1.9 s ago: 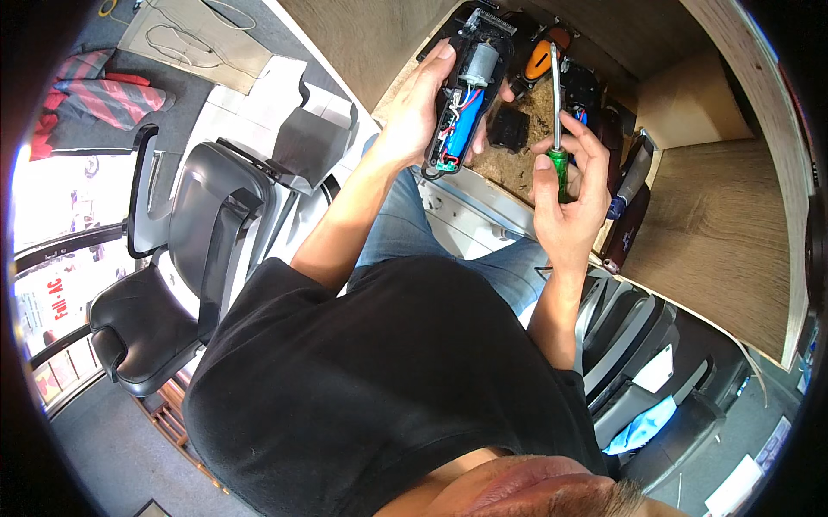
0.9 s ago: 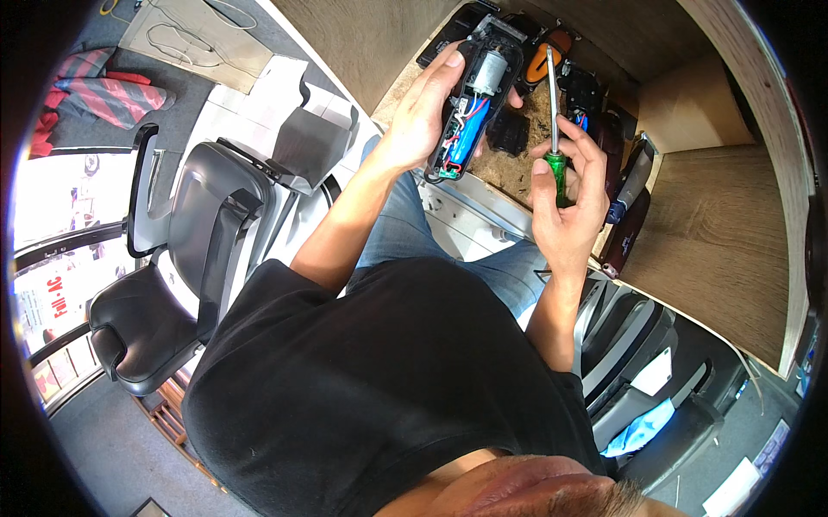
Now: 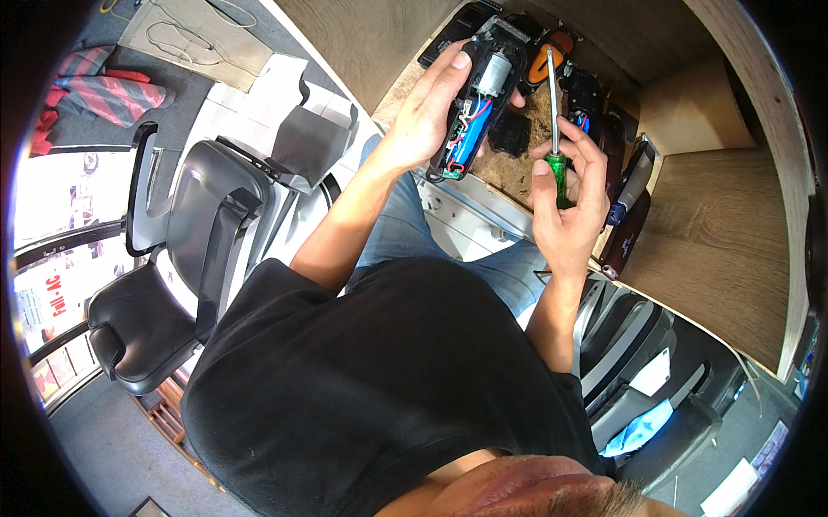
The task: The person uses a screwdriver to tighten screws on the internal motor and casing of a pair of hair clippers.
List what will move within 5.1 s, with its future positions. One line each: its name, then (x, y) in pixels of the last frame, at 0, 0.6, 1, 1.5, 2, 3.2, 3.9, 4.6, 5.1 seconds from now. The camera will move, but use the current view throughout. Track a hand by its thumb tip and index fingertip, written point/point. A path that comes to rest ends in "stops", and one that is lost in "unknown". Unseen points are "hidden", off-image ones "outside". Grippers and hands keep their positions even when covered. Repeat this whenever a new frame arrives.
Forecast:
green-handled screwdriver: (556, 151) (555, 151) (561, 153) (615, 180) (573, 150) (590, 148) (571, 142) (550, 160) (545, 183)
left hand: (463, 57)/(498, 54) (456, 53)/(504, 61) (459, 53)/(505, 63) (459, 53)/(499, 56) (453, 53)/(496, 62) (459, 54)/(506, 73) (459, 56)/(506, 80) (460, 57)/(499, 75) (467, 62)/(499, 66)
right hand: (538, 165)/(560, 128) (538, 164)/(560, 127) (539, 166)/(563, 128) (583, 158)/(580, 161) (546, 135)/(550, 135) (574, 156)/(594, 119) (561, 150)/(572, 118) (537, 165)/(550, 130) (538, 198)/(546, 160)

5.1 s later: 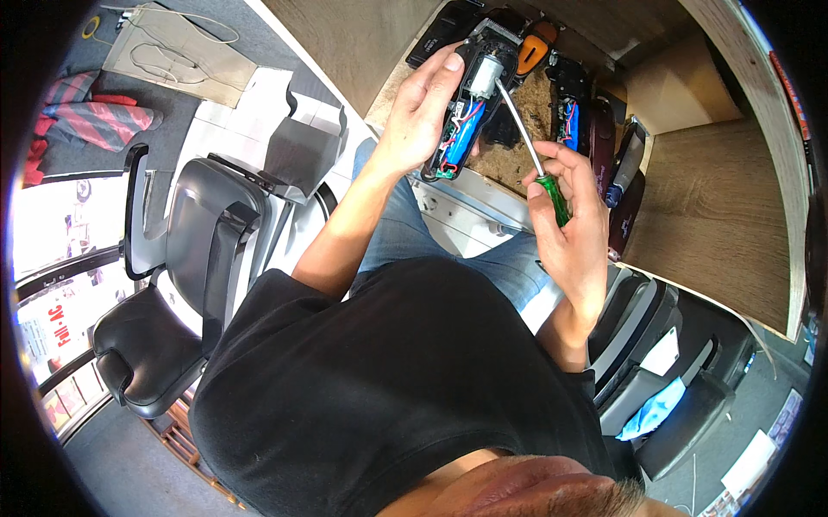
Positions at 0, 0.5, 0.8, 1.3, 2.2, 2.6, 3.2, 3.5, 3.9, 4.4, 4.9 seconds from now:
green-handled screwdriver: (541, 172) (531, 165) (539, 178) (554, 195) (554, 171) (548, 165) (542, 167) (539, 165) (541, 161) (534, 163) (547, 164)
left hand: (454, 59)/(486, 60) (441, 53)/(483, 65) (439, 56)/(483, 47) (446, 60)/(484, 50) (462, 71)/(485, 49) (472, 77)/(487, 49) (465, 72)/(476, 40) (465, 72)/(473, 37) (468, 74)/(477, 40) (453, 63)/(476, 44) (459, 65)/(479, 45)
right hand: (535, 187)/(540, 149) (524, 185)/(536, 152) (538, 199)/(531, 170) (551, 215)/(549, 179) (549, 193)/(551, 161) (545, 185)/(542, 155) (547, 184)/(536, 149) (540, 182)/(530, 151) (543, 177)/(531, 147) (537, 181)/(529, 144) (546, 182)/(542, 149)

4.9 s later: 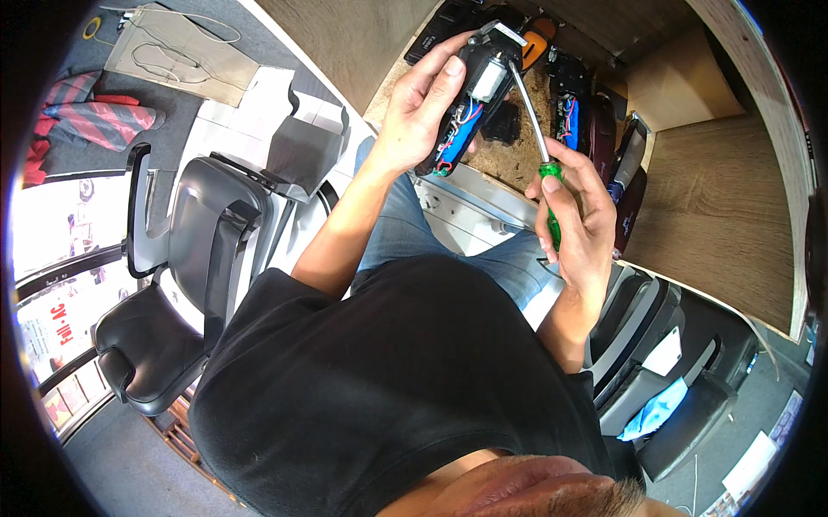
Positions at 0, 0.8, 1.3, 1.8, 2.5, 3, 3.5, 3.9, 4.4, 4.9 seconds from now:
opened black hair clipper with blue battery: (472, 102) (475, 103) (475, 104) (475, 103) (475, 101) (480, 104) (476, 102) (475, 101) (466, 95) (457, 91)
left hand: (456, 61)/(477, 42) (462, 66)/(479, 44) (465, 67)/(486, 47) (464, 63)/(484, 48) (467, 64)/(485, 47) (479, 71)/(489, 47) (473, 66)/(484, 42) (472, 68)/(482, 42) (452, 53)/(475, 38) (431, 43)/(468, 37)

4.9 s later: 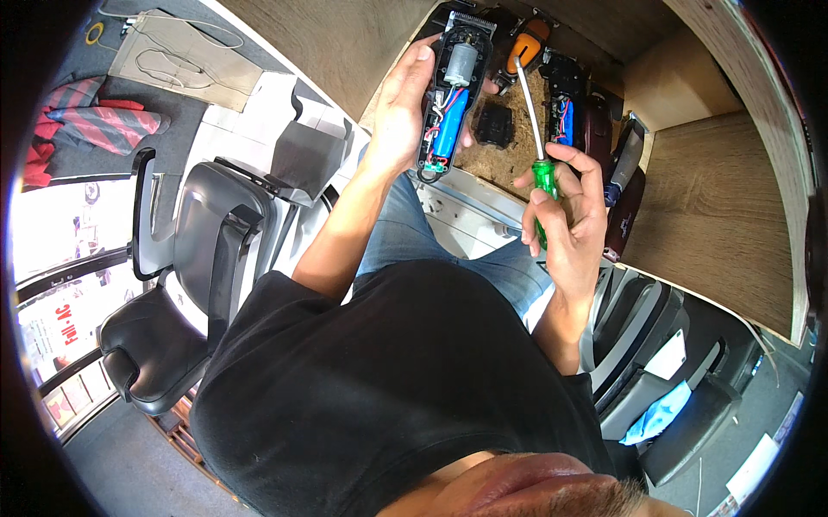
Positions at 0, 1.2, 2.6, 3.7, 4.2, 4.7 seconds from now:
green-handled screwdriver: (541, 158) (585, 150) (570, 164) stops
left hand: (423, 48)/(461, 41) (425, 50)/(460, 39) (429, 52)/(462, 36) (441, 55)/(465, 42) stops
right hand: (535, 193)/(551, 148) (566, 169)/(570, 135) (536, 162)/(536, 164) stops

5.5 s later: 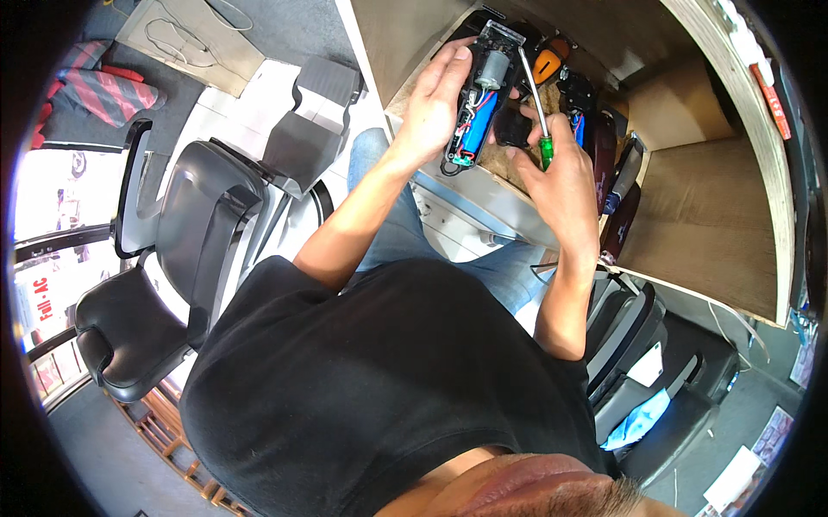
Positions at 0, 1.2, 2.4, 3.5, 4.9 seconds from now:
green-handled screwdriver: (545, 134) (570, 114) (553, 126) (564, 132) (563, 160)
small black plastic motor cover: (512, 128) (522, 92) (514, 88) (509, 78) (503, 70)
left hand: (461, 50)/(490, 46) (498, 64)/(514, 59) (485, 72)/(508, 66) (509, 96)/(498, 56) (511, 94)/(495, 49)
right hand: (515, 151)/(535, 133) (521, 116)/(555, 118) (505, 114)/(536, 122) (533, 118)/(553, 122) (549, 156)/(557, 139)

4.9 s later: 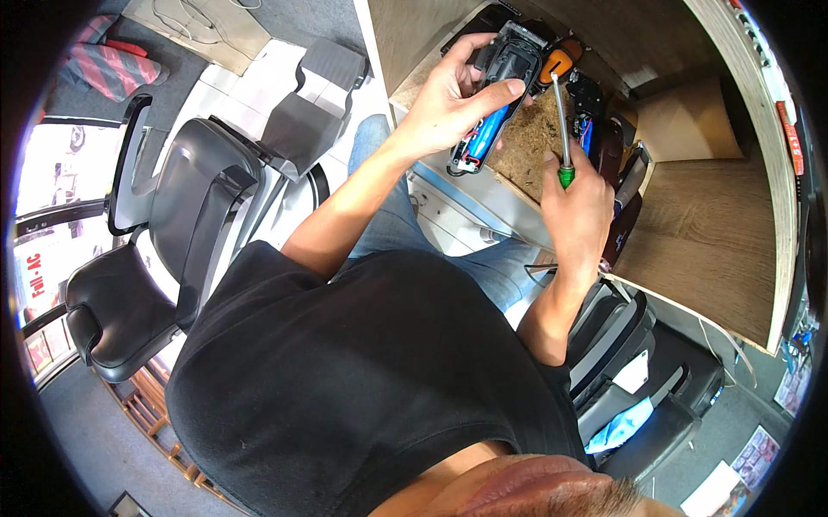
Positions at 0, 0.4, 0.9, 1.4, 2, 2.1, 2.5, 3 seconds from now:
opened black hair clipper with blue battery: (499, 98) (500, 100) (501, 102) (499, 100) (491, 112) (495, 121) (508, 143) (485, 117)
green-handled screwdriver: (567, 163) (558, 157) (563, 156) (568, 140) (555, 120) (554, 118) (538, 166) (524, 130)
small black plastic motor cover: (515, 67) (516, 69) (518, 70) (514, 67) (503, 82) (508, 97) (527, 123) (497, 82)
left hand: (521, 92)/(509, 46) (521, 93)/(508, 48) (523, 96)/(511, 49) (518, 91)/(518, 68) (526, 103)/(530, 89) (530, 123)/(536, 104) (541, 155)/(549, 133) (512, 98)/(534, 89)
right hand: (554, 158)/(563, 141) (546, 153)/(553, 147) (549, 148)/(554, 145) (556, 144)/(573, 131) (551, 135)/(578, 122) (553, 139)/(578, 125) (553, 146)/(575, 135) (588, 193)/(609, 178)

